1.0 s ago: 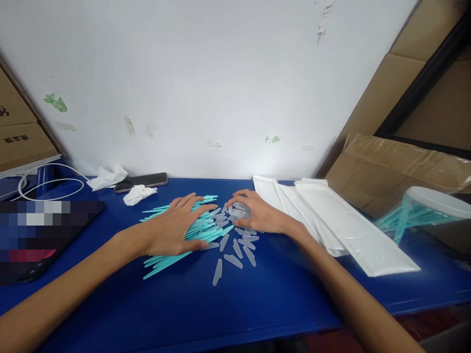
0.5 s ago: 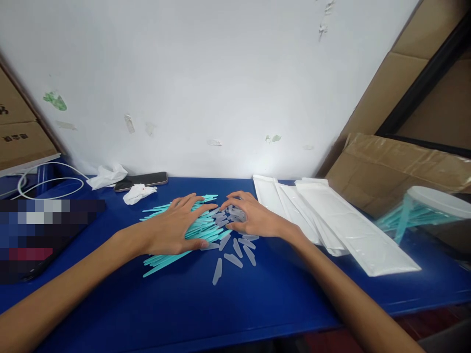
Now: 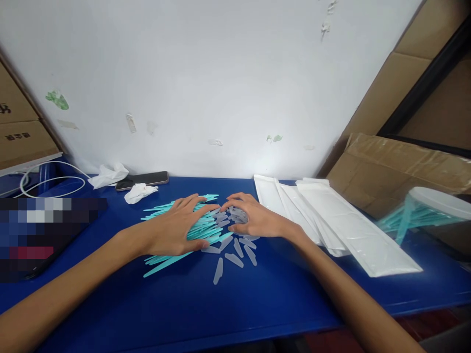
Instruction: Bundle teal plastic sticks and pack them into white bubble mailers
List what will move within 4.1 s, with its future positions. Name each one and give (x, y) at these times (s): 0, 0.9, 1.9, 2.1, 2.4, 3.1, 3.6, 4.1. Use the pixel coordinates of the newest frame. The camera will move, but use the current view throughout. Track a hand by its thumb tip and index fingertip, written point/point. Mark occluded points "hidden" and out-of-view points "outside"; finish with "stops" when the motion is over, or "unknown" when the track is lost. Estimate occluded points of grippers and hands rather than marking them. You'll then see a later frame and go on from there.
pile of translucent caps: (235, 235) (235, 223) (234, 207) (235, 203) (225, 202) (231, 208) stops
teal plastic stick: hidden hidden hidden hidden (181, 267) (181, 267) (198, 259) (209, 251)
left hand: (211, 247)/(220, 207) (217, 243)/(227, 210) (215, 248)/(242, 235) (212, 246)/(240, 234) (195, 212)/(210, 208) (173, 192)/(179, 194) (198, 268)/(198, 262) (201, 257)/(198, 262)
right hand: (232, 231)/(221, 213) (220, 309)/(204, 260) (240, 251)/(230, 218) (231, 235)/(223, 210) (221, 216)/(215, 201) (249, 192)/(247, 192) (242, 220)/(243, 218) (236, 233)/(239, 229)

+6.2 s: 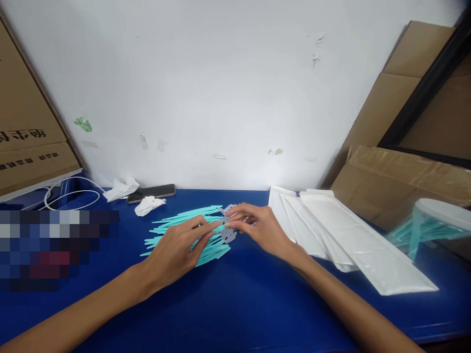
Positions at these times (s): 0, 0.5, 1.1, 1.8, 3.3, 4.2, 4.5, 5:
teal plastic stick: (216, 227) (221, 276) (232, 281) stops
teal plastic stick: hidden (208, 258) (217, 256) (215, 234) (228, 260) stops
translucent plastic cap: (227, 221) (241, 256) (259, 264) stops
left hand: (209, 234)/(223, 224) (214, 255)/(215, 261) (212, 261)/(208, 265) (209, 235)/(216, 232) (208, 264)/(205, 266) (209, 262)/(218, 250) (210, 270)/(213, 252) (212, 258)/(218, 251)
right hand: (228, 223)/(224, 218) (244, 251)/(243, 248) (248, 240)/(249, 238) (241, 224)/(240, 227) (256, 244)/(261, 242) (236, 218)/(234, 217) (239, 214)/(231, 213) (238, 212)/(237, 214)

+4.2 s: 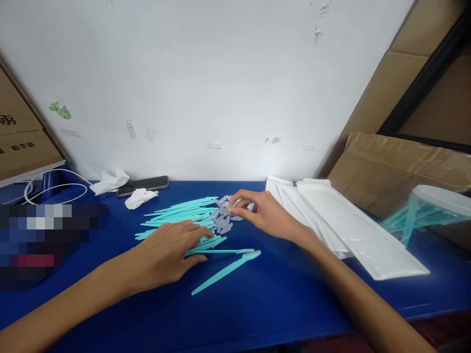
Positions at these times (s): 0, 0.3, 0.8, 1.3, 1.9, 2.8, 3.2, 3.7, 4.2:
teal plastic stick: (205, 245) (200, 248) (203, 243) (205, 215) (204, 212) (208, 226) (218, 255) stops
left hand: (203, 254)/(212, 241) (204, 262)/(207, 244) (206, 250)/(213, 243) (205, 220)/(210, 214) (204, 216)/(209, 209) (212, 227)/(215, 230) (196, 252)/(193, 253) (202, 250)/(197, 252) unknown
right hand: (231, 209)/(228, 209) (234, 205)/(225, 205) (233, 203)/(231, 205) (236, 202)/(231, 204) (235, 203)/(230, 203) (230, 219)/(227, 220) (240, 235)/(240, 236) (262, 226)/(261, 220) (258, 224)/(258, 225)

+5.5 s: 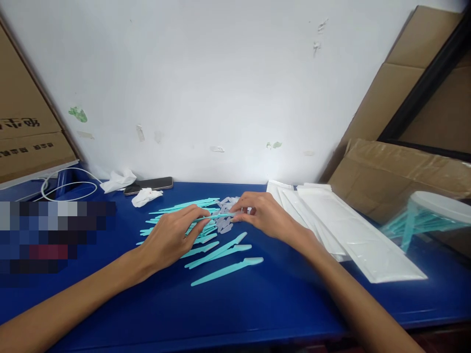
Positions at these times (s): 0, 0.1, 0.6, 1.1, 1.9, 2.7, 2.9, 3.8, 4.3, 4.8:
teal plastic stick: (210, 218) (210, 221) (221, 244) (226, 238) (226, 238) (226, 238) (226, 238) (226, 238) hidden hidden
teal plastic stick: hidden hidden hidden (205, 238) (195, 235) (211, 222) (211, 228) (218, 243) hidden hidden
left hand: (208, 223)/(211, 220) (209, 225)/(212, 222) (201, 244)/(196, 250) (200, 246)/(197, 252) (206, 237)/(208, 237) (209, 224)/(212, 223) (211, 230)/(218, 231) (196, 243)/(193, 243) (202, 231)/(198, 234) (204, 223)/(203, 222)
right hand: (231, 220)/(228, 215) (228, 223)/(223, 217) (244, 240)/(242, 233) (252, 223)/(251, 219) (251, 215)/(242, 209) (231, 223)/(226, 224) (225, 228)/(217, 229) (239, 223)/(237, 226) (227, 234)/(227, 231) (229, 231)/(232, 232)

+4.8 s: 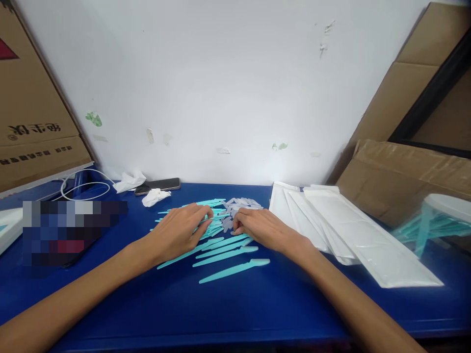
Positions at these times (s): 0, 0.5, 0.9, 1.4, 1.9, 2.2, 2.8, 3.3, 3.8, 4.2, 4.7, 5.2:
teal plastic stick: (208, 220) (210, 214) (211, 214) (213, 214) (215, 221) (231, 235) (229, 236) hidden hidden hidden hidden hidden
teal plastic stick: hidden hidden hidden hidden hidden hidden (201, 232) (213, 214) (214, 217) (216, 217) (219, 227) (221, 243)
left hand: (212, 222)/(211, 221) (209, 216)/(212, 214) (209, 215)/(213, 214) (211, 216)/(215, 213) (214, 219)/(214, 217) (200, 241)/(198, 248) (197, 238)/(190, 244) (212, 215)/(214, 216) (214, 213)/(218, 225) (216, 217)/(212, 234) (207, 221)/(208, 223) (196, 229)/(194, 232)
right hand: (236, 231)/(239, 232) (243, 205)/(235, 205) (239, 212)/(237, 211) (238, 215)/(232, 213) (240, 215)/(235, 217) (249, 228)/(248, 227) (243, 218)/(246, 221) (244, 196)/(239, 186) (239, 202)/(244, 200) (232, 212)/(240, 211) (237, 222)/(234, 221) (248, 213)/(245, 209)

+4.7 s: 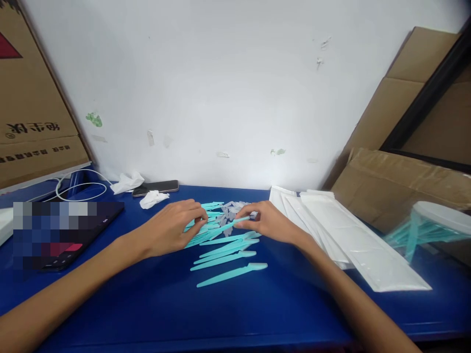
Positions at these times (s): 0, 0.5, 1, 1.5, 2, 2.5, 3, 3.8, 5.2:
teal plastic stick: (219, 230) (220, 246) (220, 246) (220, 246) (220, 246) (220, 246) (220, 246) hidden hidden
teal plastic stick: hidden hidden (209, 217) (212, 215) (214, 216) (213, 217) (214, 223) (218, 243) (225, 245)
left hand: (207, 224)/(207, 227) (196, 232)/(193, 235) (205, 219)/(209, 218) (207, 219)/(211, 212) (210, 220)/(214, 214) (209, 219)/(214, 214) (216, 230)/(223, 208) (199, 241)/(201, 238) (208, 230)/(198, 235)
right hand: (236, 225)/(233, 225) (247, 216)/(243, 213) (242, 220)/(244, 220) (244, 220)/(246, 222) (235, 219)/(233, 216) (235, 217)/(234, 214) (225, 225)/(221, 220) (233, 235)/(231, 229) (246, 215)/(246, 219)

